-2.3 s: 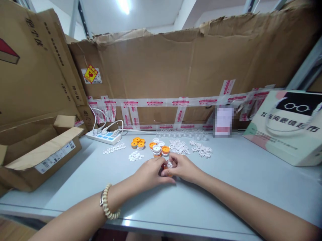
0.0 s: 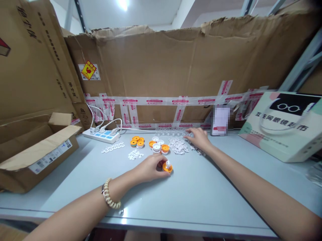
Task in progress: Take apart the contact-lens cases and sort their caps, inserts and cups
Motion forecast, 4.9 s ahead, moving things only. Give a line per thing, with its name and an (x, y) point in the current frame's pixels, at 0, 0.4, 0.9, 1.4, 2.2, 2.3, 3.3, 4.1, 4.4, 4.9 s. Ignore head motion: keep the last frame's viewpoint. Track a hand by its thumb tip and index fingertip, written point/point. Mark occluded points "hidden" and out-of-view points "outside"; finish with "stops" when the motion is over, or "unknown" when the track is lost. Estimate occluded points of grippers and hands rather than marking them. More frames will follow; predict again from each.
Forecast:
white lens-holder insert: (168, 163) (169, 164) (168, 162) (167, 161) (174, 146) (172, 149) (171, 136) (170, 142) (169, 142) (167, 144)
left hand: (170, 174)/(168, 168) (170, 175)/(168, 168) (174, 177)/(164, 167) (171, 171)/(163, 166) (171, 172)/(166, 166) (170, 171)/(167, 166) (173, 141)/(173, 134) (165, 140)/(171, 141) (165, 141)/(170, 143) (169, 147)/(166, 142)
right hand: (185, 136)/(186, 133) (187, 135)/(188, 129) (167, 171)/(170, 163) (166, 165)/(171, 167) (171, 151)/(171, 153) (170, 153)/(169, 152) (170, 138)/(173, 135) (170, 140)/(164, 140) (168, 142)/(163, 142) (168, 144)/(171, 145)

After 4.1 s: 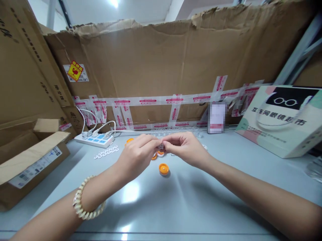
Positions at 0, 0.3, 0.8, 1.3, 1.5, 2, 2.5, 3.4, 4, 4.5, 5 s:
white lens-holder insert: (161, 147) (161, 148) (159, 149) (154, 147) (154, 146) (158, 151) (162, 151) (166, 159) (165, 160) (163, 158) (163, 158)
white basket flap: hidden hidden (163, 150) (182, 136) (177, 141) hidden hidden hidden hidden hidden hidden
white basket flap: hidden hidden hidden hidden hidden hidden hidden hidden hidden (167, 151) (175, 139)
left hand: (156, 145)/(162, 147) (156, 147)/(162, 148) (161, 153)/(158, 147) (155, 151)/(154, 144) (156, 150)/(155, 144) (158, 153)/(160, 149) (161, 157)/(164, 151) (162, 164)/(167, 158) (162, 163)/(167, 159) (162, 161)/(166, 156) (162, 162)/(166, 156)
right hand: (161, 146)/(155, 146) (159, 147)/(154, 148) (159, 150)/(163, 150) (181, 134)/(180, 135) (177, 141)/(176, 141) (166, 145)/(163, 144) (163, 152)/(165, 152) (166, 158)/(160, 158) (165, 156)/(161, 157) (168, 150)/(167, 149) (174, 138)/(173, 137)

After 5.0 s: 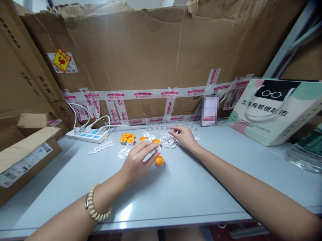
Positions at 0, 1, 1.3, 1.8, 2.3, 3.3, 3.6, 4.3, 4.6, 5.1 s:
orange lens-case cap: (159, 161) (159, 161) (159, 161) (159, 161) (161, 161) (161, 154) (157, 151) stops
white lens-holder insert: (158, 149) (195, 126) (191, 133) hidden hidden hidden hidden hidden hidden hidden
left hand: (157, 153)/(162, 147) (162, 169)/(163, 155) (161, 168)/(162, 159) (160, 166)/(160, 161) (163, 168)/(159, 162) (158, 175)/(161, 167) (160, 175)/(161, 168) (161, 169)/(159, 169) (158, 172)/(156, 171) (155, 171)/(154, 172)
right hand: (169, 131)/(169, 130) (194, 123)/(196, 126) (189, 131)/(192, 133) (186, 127)/(191, 130) (160, 170)/(161, 162) (161, 159)/(158, 152) (160, 155)/(163, 150) (162, 176)/(159, 167) (159, 179)/(161, 169) (160, 176)/(164, 169)

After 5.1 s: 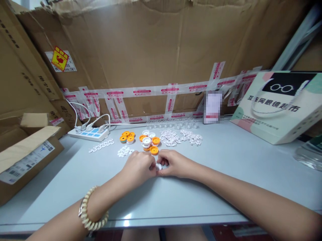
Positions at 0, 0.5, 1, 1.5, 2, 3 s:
left hand: (153, 169)/(152, 171) (151, 168)/(154, 169) (151, 167)/(151, 171) (124, 147)/(126, 149) (127, 148)/(124, 150) (159, 167)/(157, 169)

